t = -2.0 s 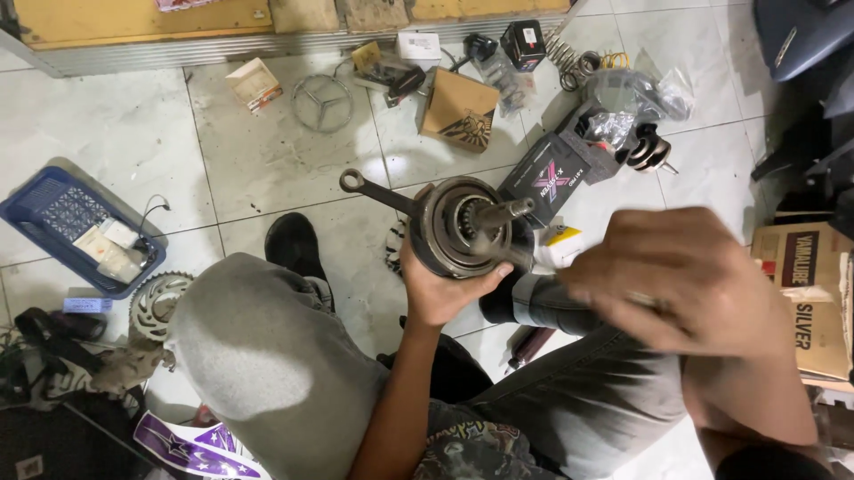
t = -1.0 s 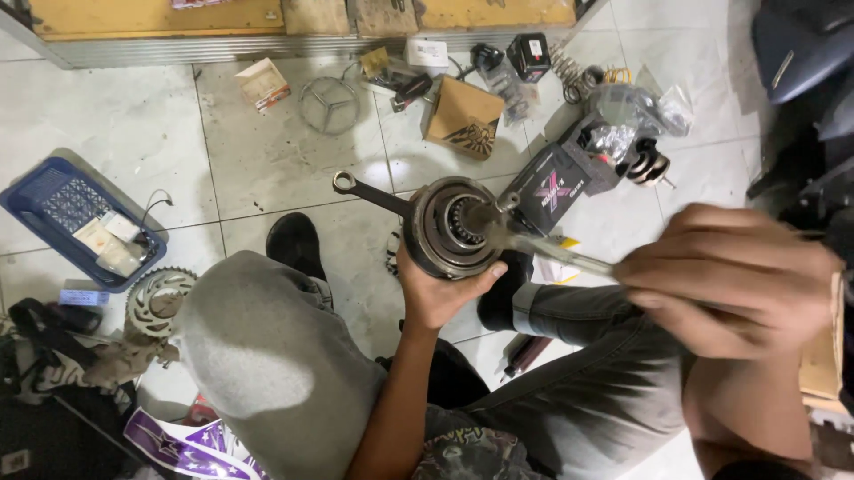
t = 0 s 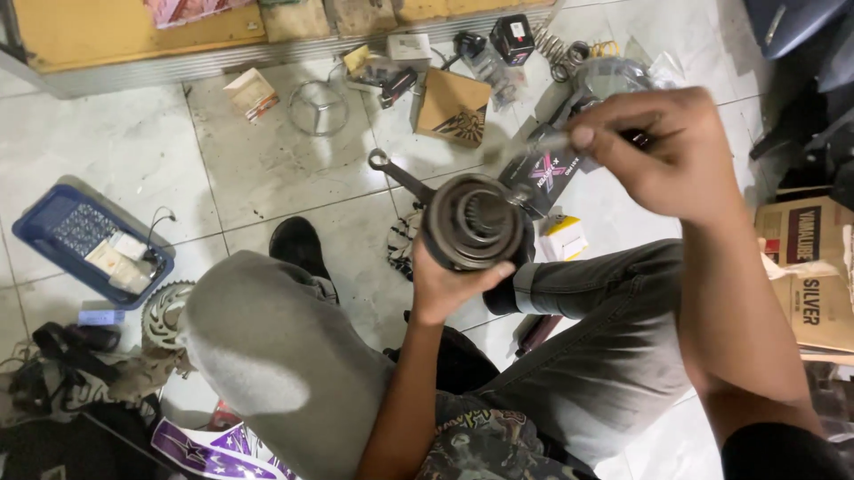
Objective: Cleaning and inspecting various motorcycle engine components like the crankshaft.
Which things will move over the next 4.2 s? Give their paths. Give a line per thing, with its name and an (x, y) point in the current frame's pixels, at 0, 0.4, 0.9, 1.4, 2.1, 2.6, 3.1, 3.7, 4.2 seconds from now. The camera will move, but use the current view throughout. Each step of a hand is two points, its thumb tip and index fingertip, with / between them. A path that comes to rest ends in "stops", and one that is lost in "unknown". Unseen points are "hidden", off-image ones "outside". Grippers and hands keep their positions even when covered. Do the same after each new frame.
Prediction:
crankshaft with bare connecting rod: (471, 224) (442, 216) (429, 216) (402, 235) (440, 242) (520, 297) (549, 304) (513, 285) (518, 282)
small metal-handled brush: (550, 143) (502, 233) (556, 209) (501, 231) (468, 314) stops
white rag with black stripes: (402, 244) (402, 244) (402, 244) (402, 244) (436, 230) (460, 219) (459, 295) (511, 135) (468, 198)
left hand: (509, 267)/(472, 190) (389, 232)/(419, 201) (370, 222)/(459, 196) (322, 254)/(440, 228) (446, 310)/(419, 226) (516, 353)/(530, 266) (525, 343)/(550, 296) (496, 329)/(520, 262) (511, 330)/(528, 270)
right hand: (586, 124)/(584, 117) (551, 224)/(540, 214) (564, 169)/(560, 168) (489, 225)/(486, 219) (446, 206)/(446, 199) (523, 228)/(509, 214) (492, 317)/(452, 289) (552, 128)/(499, 131) (485, 221)/(468, 203)

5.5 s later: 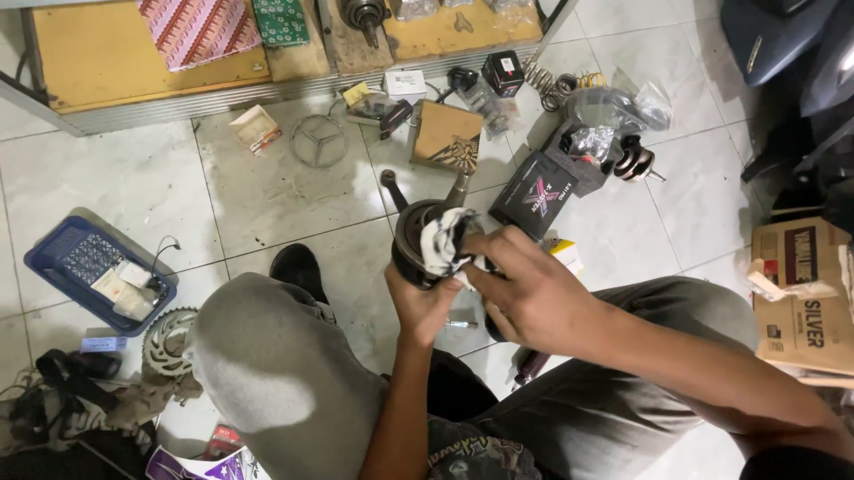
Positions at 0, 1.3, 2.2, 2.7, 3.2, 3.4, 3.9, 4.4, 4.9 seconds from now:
crankshaft with bare connecting rod: (424, 240) (441, 236) (459, 250) (482, 289) (464, 249) (430, 239) (421, 240) (434, 241) (418, 234)
white rag with black stripes: (451, 241) (504, 231) (392, 235) (468, 210) (583, 179) (570, 175) (595, 148) (626, 164) (514, 308)
left hand: (462, 275)/(446, 241) (457, 257)/(447, 224) (483, 316)/(453, 228) (507, 357)/(440, 219) (483, 304)/(428, 208) (397, 274)/(418, 208) (411, 266)/(410, 210) (433, 284)/(406, 202) (406, 259)/(400, 201)
right hand: (494, 292)/(472, 266) (547, 243)/(528, 212) (497, 229)/(455, 234) (502, 217)/(465, 221) (594, 175)/(570, 167) (605, 189)/(570, 160) (597, 146)/(612, 122) (699, 133)/(646, 162) (536, 297)/(525, 281)

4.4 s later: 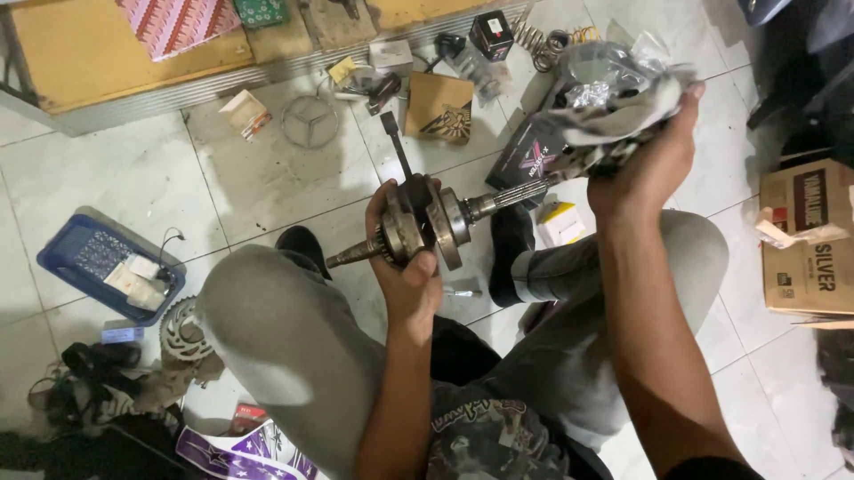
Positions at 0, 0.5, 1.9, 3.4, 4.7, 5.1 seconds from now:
crankshaft with bare connecting rod: (422, 221) (407, 216) (401, 205) (413, 205) (415, 219) (419, 217)
white rag with black stripes: (617, 127) (508, 283) (452, 204) (389, 243) (440, 245) (425, 230)
left hand: (423, 265)/(393, 184) (395, 242)/(387, 185) (388, 210)/(389, 187) (358, 231)/(399, 184) (433, 228)/(395, 184) (425, 245)/(392, 176)
right hand: (691, 87)/(637, 123) (528, 270)/(517, 255) (467, 232)/(456, 197) (465, 268)/(449, 236) (471, 280)/(450, 252) (493, 239)/(493, 220)

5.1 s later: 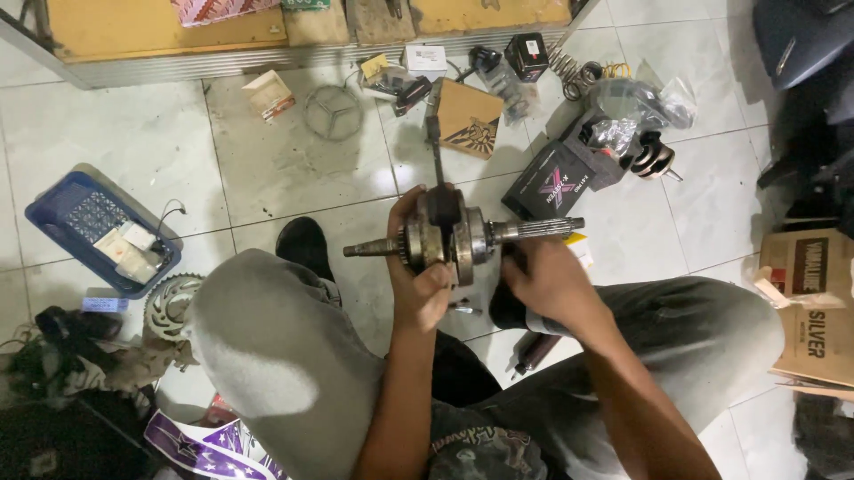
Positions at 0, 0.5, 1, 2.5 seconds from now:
crankshaft with bare connecting rod: (443, 237) (490, 272) (510, 258) (458, 79)
left hand: (447, 269)/(419, 190) (487, 320)/(495, 225) (479, 256)/(456, 199) (472, 51)/(449, 43)
right hand: (508, 265)/(510, 245) (520, 326)/(515, 321) (509, 322)/(496, 303) (475, 87)/(483, 66)

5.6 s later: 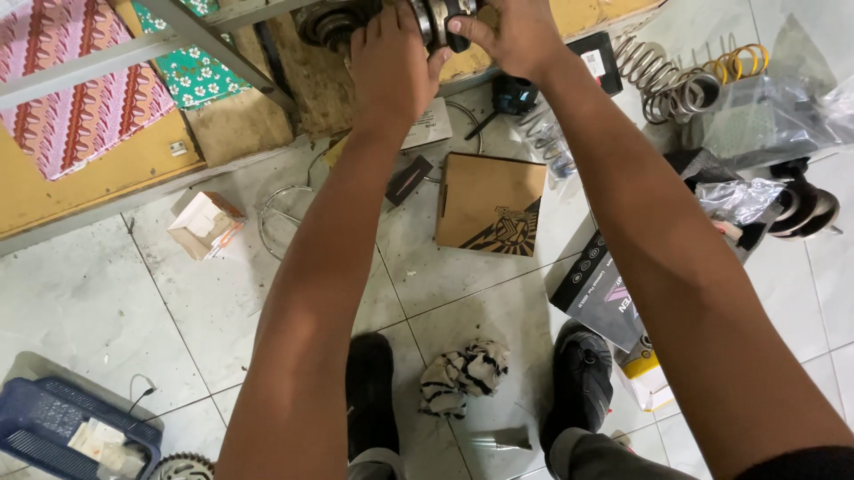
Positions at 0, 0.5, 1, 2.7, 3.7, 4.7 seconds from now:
crankshaft with black piston: (801, 205) (801, 205) (801, 205) (751, 206) (784, 279) outside
left hand: (443, 54)/(399, 2) (442, 50)/outside (444, 82)/(422, 41) (678, 322)/(671, 308) (608, 324)/(603, 321) (400, 450)/(368, 428)

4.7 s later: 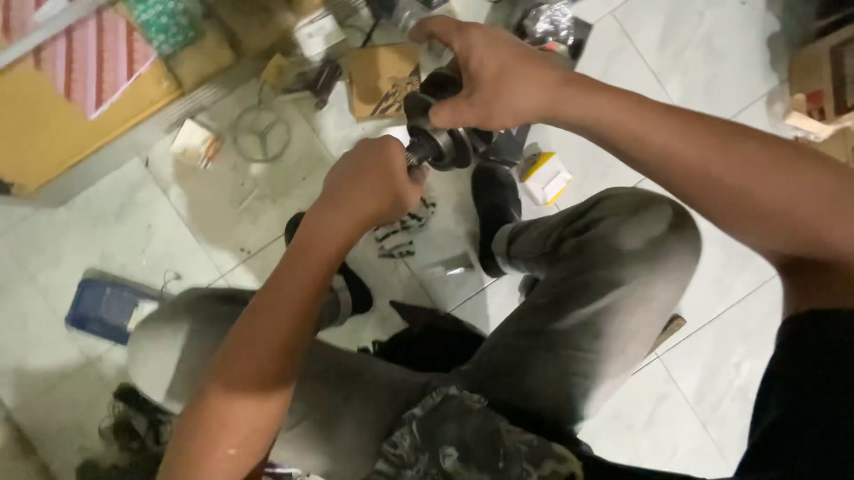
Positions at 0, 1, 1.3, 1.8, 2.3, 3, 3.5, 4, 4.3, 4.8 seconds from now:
white rag with black stripes: (403, 229) (456, 43) (506, 150) (534, 166) (440, 265) (463, 248) (452, 271) (450, 303) (488, 322) (474, 305)
crankshaft with black piston: (444, 127) (258, 216) (315, 261) (349, 284) (374, 208) (338, 259) (339, 248) (396, 234) (388, 273) (393, 260)
left hand: (421, 174)/(398, 176) (396, 213)/(400, 225) (438, 237)/(430, 213) (447, 259)/(435, 243) (423, 220)/(441, 211) (428, 228)/(422, 212) (431, 240)/(436, 232) (441, 232)/(424, 210) (441, 245)/(439, 241) (444, 238)/(448, 227)
right hand: (442, 121)/(425, 39) (481, 27)/outside (543, 153)/(524, 96) (506, 196)/(494, 138) (440, 270)/(450, 195) (499, 244)/(499, 226) (489, 268)/(463, 238) (478, 305)/(458, 277) (523, 332)/(494, 298) (509, 289)/(481, 250)

